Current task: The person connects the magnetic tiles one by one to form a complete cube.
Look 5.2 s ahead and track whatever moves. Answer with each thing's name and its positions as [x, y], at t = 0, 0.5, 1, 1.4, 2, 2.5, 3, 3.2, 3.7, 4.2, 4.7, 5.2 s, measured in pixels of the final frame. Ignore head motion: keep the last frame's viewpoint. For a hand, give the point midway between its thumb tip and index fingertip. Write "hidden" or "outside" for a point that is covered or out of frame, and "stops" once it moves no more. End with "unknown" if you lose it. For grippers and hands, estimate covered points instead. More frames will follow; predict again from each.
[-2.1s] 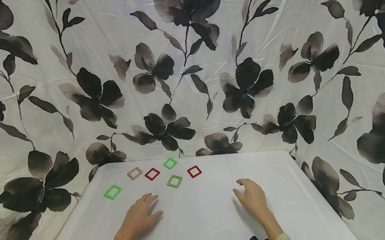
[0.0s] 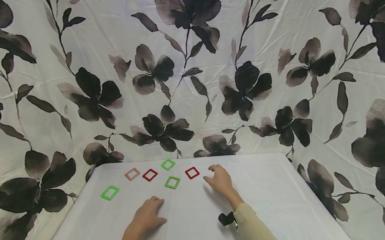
red square magnetic tile: [192, 173] [192, 173] [192, 173] [192, 173] [192, 173] [193, 173] [194, 177] [195, 178] [201, 180] [203, 190] [206, 199] [209, 202]
left hand: [160, 210] [163, 209] [165, 204] [165, 201] [164, 200] [163, 197] [159, 192] [158, 189] [160, 183] [160, 181] [163, 179] [164, 180]
right hand: [201, 173] [195, 174] [190, 174] [188, 175] [189, 174] [190, 174] [191, 177] [192, 178] [198, 180] [201, 190] [204, 198] [206, 200]

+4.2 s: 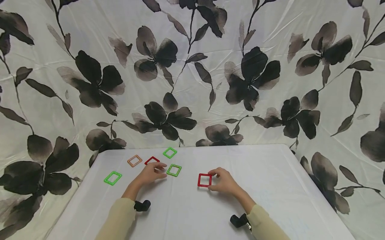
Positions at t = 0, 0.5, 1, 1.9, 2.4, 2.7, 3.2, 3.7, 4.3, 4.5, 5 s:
red square magnetic tile: [205, 180] [207, 189] [209, 192] stops
olive green square magnetic tile: [174, 170] [174, 170] [174, 170] [173, 169] [172, 167] [172, 167] [171, 167] [176, 167] [189, 174] [191, 175] [198, 178]
left hand: [162, 170] [164, 168] [166, 169] [166, 168] [164, 166] [163, 164] [162, 163] [167, 165] [178, 171] [182, 171] [188, 174]
right hand: [202, 179] [205, 188] [207, 190] stops

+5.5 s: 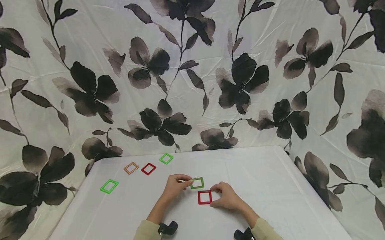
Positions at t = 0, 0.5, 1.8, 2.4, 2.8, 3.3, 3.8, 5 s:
olive green square magnetic tile: [197, 183] [199, 185] [204, 187] [205, 187] [205, 187] [205, 187] [205, 188] [208, 188]
left hand: [187, 179] [189, 180] [195, 183] [195, 183] [195, 183] [196, 184] [195, 184] [191, 195]
right hand: [204, 196] [204, 196] [204, 196] [204, 196] [204, 192] [204, 187] [204, 189] [205, 192]

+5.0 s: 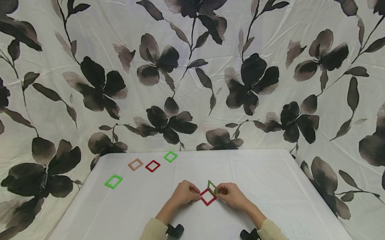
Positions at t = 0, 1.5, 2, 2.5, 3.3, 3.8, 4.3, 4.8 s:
left hand: [195, 194] [196, 191] [196, 191] [196, 191] [196, 190] [182, 179] [149, 168] [145, 168]

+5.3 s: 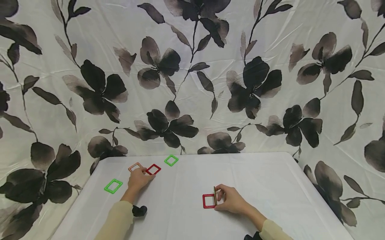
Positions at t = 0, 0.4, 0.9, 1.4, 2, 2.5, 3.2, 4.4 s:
red square magnetic tile: [153, 170] [154, 169] [154, 171] [158, 171] [173, 176] [189, 179] [201, 185] [208, 191]
left hand: [145, 172] [145, 171] [145, 168] [150, 169] [163, 172] [179, 175] [190, 181] [198, 186]

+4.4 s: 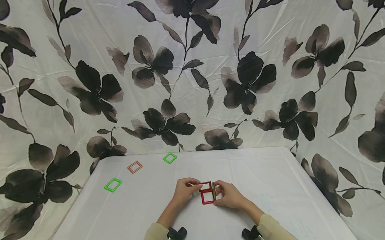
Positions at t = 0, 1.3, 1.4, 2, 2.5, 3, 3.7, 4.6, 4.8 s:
left hand: [196, 183] [196, 186] [196, 189] [196, 192] [196, 192] [196, 191] [195, 188] [178, 182] [168, 178]

